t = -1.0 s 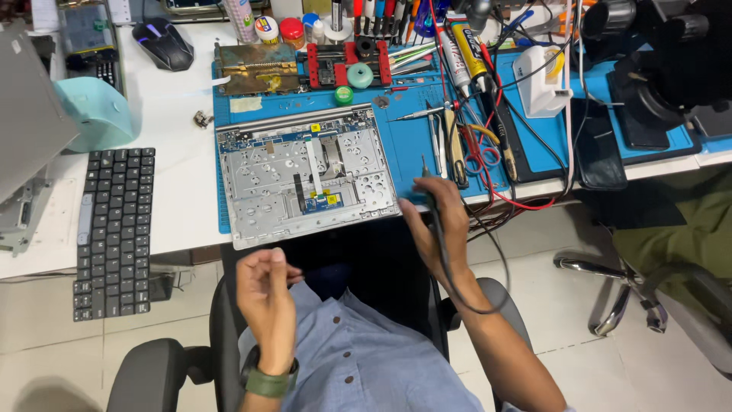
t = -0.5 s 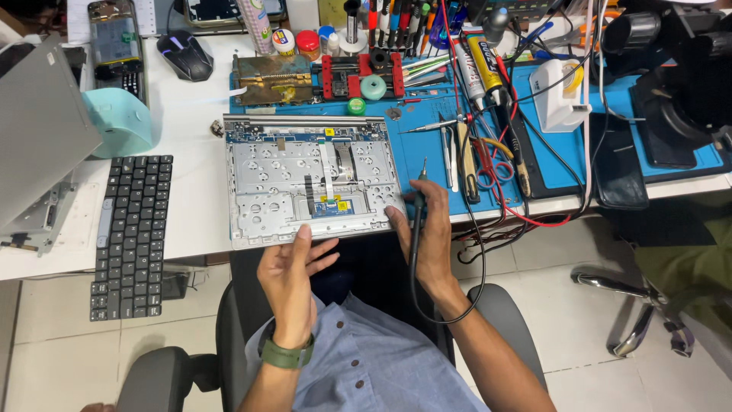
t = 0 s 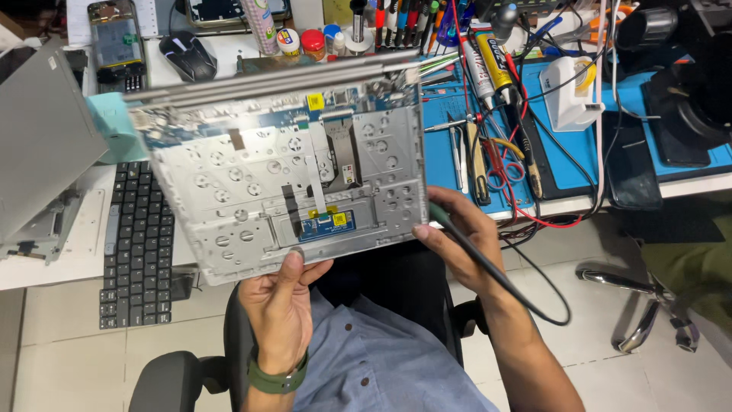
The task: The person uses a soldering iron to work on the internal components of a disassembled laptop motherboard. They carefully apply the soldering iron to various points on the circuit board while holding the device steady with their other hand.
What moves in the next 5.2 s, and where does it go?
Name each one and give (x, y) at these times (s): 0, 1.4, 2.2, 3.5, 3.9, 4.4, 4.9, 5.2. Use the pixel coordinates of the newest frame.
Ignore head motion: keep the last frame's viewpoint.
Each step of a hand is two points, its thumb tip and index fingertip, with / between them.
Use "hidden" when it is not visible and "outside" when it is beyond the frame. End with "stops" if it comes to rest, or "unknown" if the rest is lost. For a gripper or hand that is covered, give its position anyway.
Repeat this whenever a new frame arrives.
silver open laptop chassis: (288, 172) (274, 213) (282, 114) (271, 103) (257, 96) (254, 102) (253, 133) (273, 150)
soldering iron with green grip: (444, 220) (430, 142) (504, 198) (531, 198) (533, 202) (527, 205) (488, 209) (497, 211)
left hand: (295, 257)/(289, 239) (186, 189)/(105, 144) (147, 190)/(140, 161) (149, 204)/(141, 221) (144, 217)/(135, 212) (135, 237)/(139, 210) (168, 272)/(167, 254) (198, 285)/(201, 267)
right hand: (419, 230)/(423, 192) (488, 204)/(430, 166) (449, 206)/(466, 199) (466, 197)/(469, 174) (475, 207)/(472, 179) (472, 199)/(471, 166) (430, 208)/(454, 176) (441, 214)/(462, 182)

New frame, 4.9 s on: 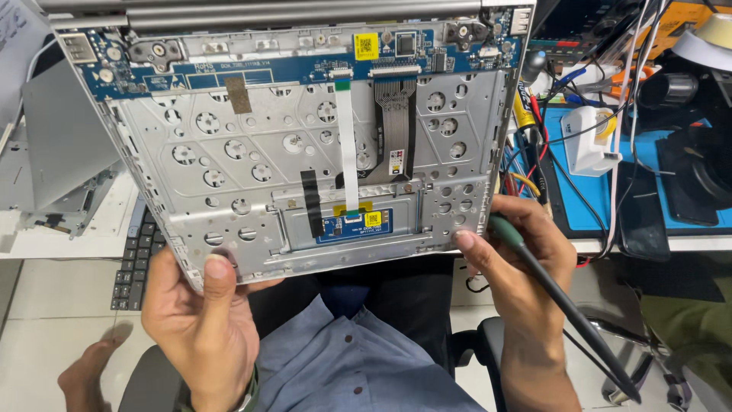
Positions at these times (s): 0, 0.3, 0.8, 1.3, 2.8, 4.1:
silver open laptop chassis: (309, 143) (324, 160) (318, 166) (395, 170) (361, 207) (363, 195)
soldering iron with green grip: (517, 243) (524, 245) (511, 243) (543, 241) (538, 258) (483, 160)
left hand: (217, 261)/(212, 244) (240, 278)/(239, 261) (245, 274)/(240, 254) (261, 272)/(291, 234) (298, 254)/(291, 248) (322, 254)/(331, 236)
right hand: (461, 234)/(486, 207) (470, 241)/(492, 214) (458, 240)/(480, 215) (499, 239)/(516, 216) (525, 249)/(546, 228) (479, 154)/(478, 149)

